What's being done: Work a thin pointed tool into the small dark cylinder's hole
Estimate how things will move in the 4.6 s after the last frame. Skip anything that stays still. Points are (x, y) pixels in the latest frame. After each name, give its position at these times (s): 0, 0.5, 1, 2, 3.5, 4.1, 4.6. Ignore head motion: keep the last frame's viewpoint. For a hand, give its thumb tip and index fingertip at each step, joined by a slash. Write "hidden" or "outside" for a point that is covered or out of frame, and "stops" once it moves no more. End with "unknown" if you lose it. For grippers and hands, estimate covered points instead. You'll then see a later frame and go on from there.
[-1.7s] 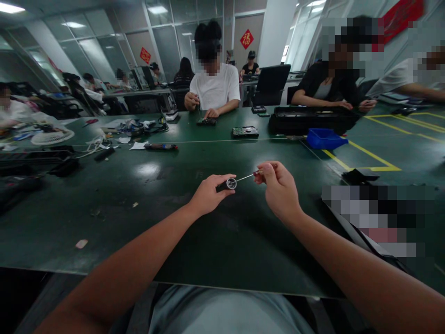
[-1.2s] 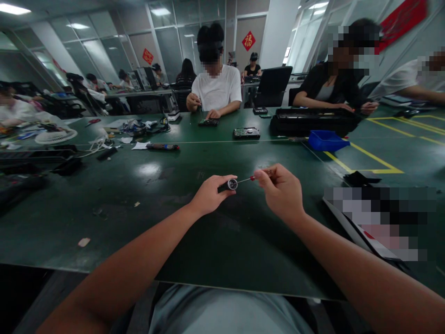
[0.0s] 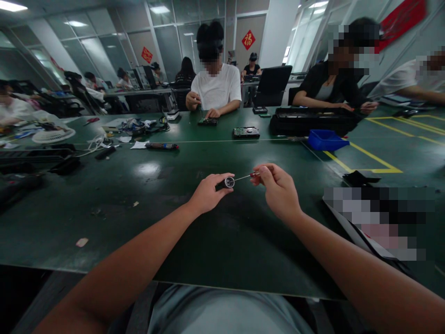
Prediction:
right hand: (260, 167)/(254, 171) (266, 161)/(261, 169) (255, 170)/(255, 176) (257, 173)/(251, 170) (256, 172)/(252, 174) stops

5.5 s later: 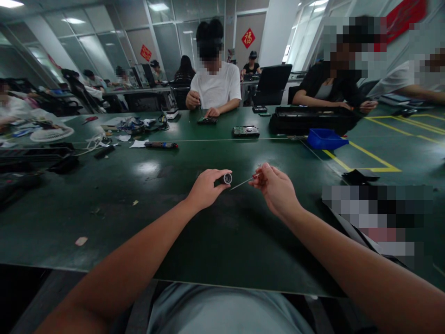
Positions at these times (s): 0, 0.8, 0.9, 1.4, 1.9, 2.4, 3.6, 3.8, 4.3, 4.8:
right hand: (264, 161)/(257, 171) (251, 173)/(249, 173) (252, 173)/(251, 173) (251, 174)/(250, 174) (253, 172)/(251, 173) (253, 171)/(251, 173) (255, 170)/(252, 172) (254, 171)/(252, 173) (251, 173)/(248, 174) (259, 168)/(256, 170)

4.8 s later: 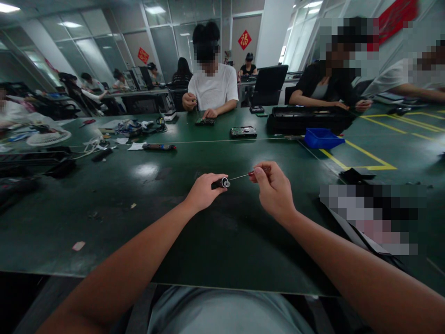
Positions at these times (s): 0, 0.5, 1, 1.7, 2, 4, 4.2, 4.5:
red-handled thin screwdriver: (249, 173) (250, 174) (247, 175) (248, 176) (248, 176) (244, 180) stops
dark cylinder with silver rim: (221, 183) (216, 175) (212, 177) (220, 186) (207, 169) hidden hidden hidden
left hand: (225, 189)/(228, 177) (223, 181)/(223, 170) (224, 177)/(219, 174) (227, 186)/(227, 186) (214, 169)/(216, 169) unknown
right hand: (255, 168)/(253, 171) (257, 168)/(254, 170) (253, 171)/(252, 171) (252, 172)/(250, 172) (253, 172)/(251, 173) (246, 175)/(245, 177) stops

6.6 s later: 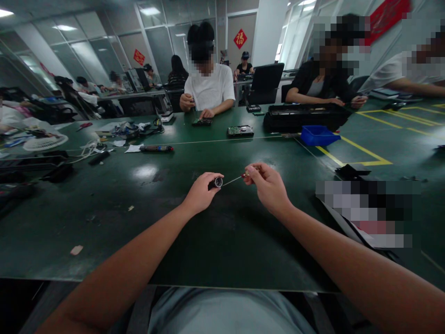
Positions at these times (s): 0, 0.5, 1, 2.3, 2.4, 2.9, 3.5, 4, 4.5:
right hand: (247, 167)/(245, 171) (249, 167)/(246, 168) (239, 176)/(249, 184) (243, 175)/(236, 178) (243, 174)/(236, 174) (245, 174)/(240, 172) (254, 162)/(251, 170) (251, 167)/(248, 170) (239, 177)/(244, 180)

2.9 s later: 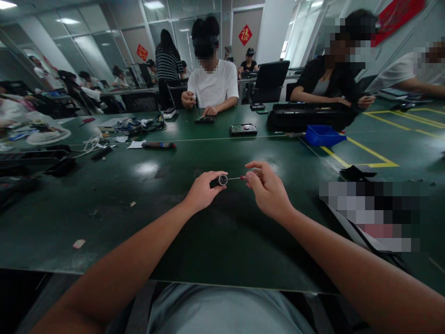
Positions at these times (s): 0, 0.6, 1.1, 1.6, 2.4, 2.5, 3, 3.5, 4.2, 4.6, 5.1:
right hand: (248, 172)/(243, 170) (257, 160)/(255, 168) (254, 165)/(251, 169) (242, 176)/(247, 179) (246, 176)/(239, 172) (246, 175)/(239, 176) (246, 173)/(241, 173) (247, 171)/(243, 173) (248, 169)/(245, 169) (257, 160)/(252, 169) (252, 165)/(248, 168)

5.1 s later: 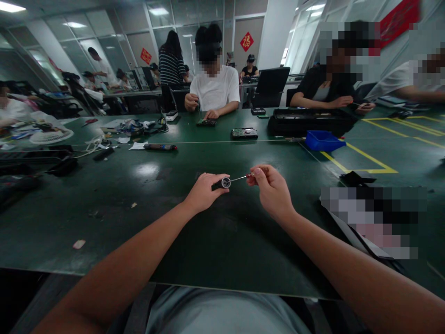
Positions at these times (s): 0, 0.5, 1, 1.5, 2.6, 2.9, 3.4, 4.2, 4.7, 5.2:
right hand: (255, 169)/(250, 172) (250, 175)/(246, 173) (248, 176)/(243, 172) (249, 175)/(244, 179) (258, 166)/(253, 172) (260, 164)/(255, 172) (255, 170)/(251, 171) (250, 173)/(245, 179) (250, 174)/(247, 172) (259, 164)/(255, 171)

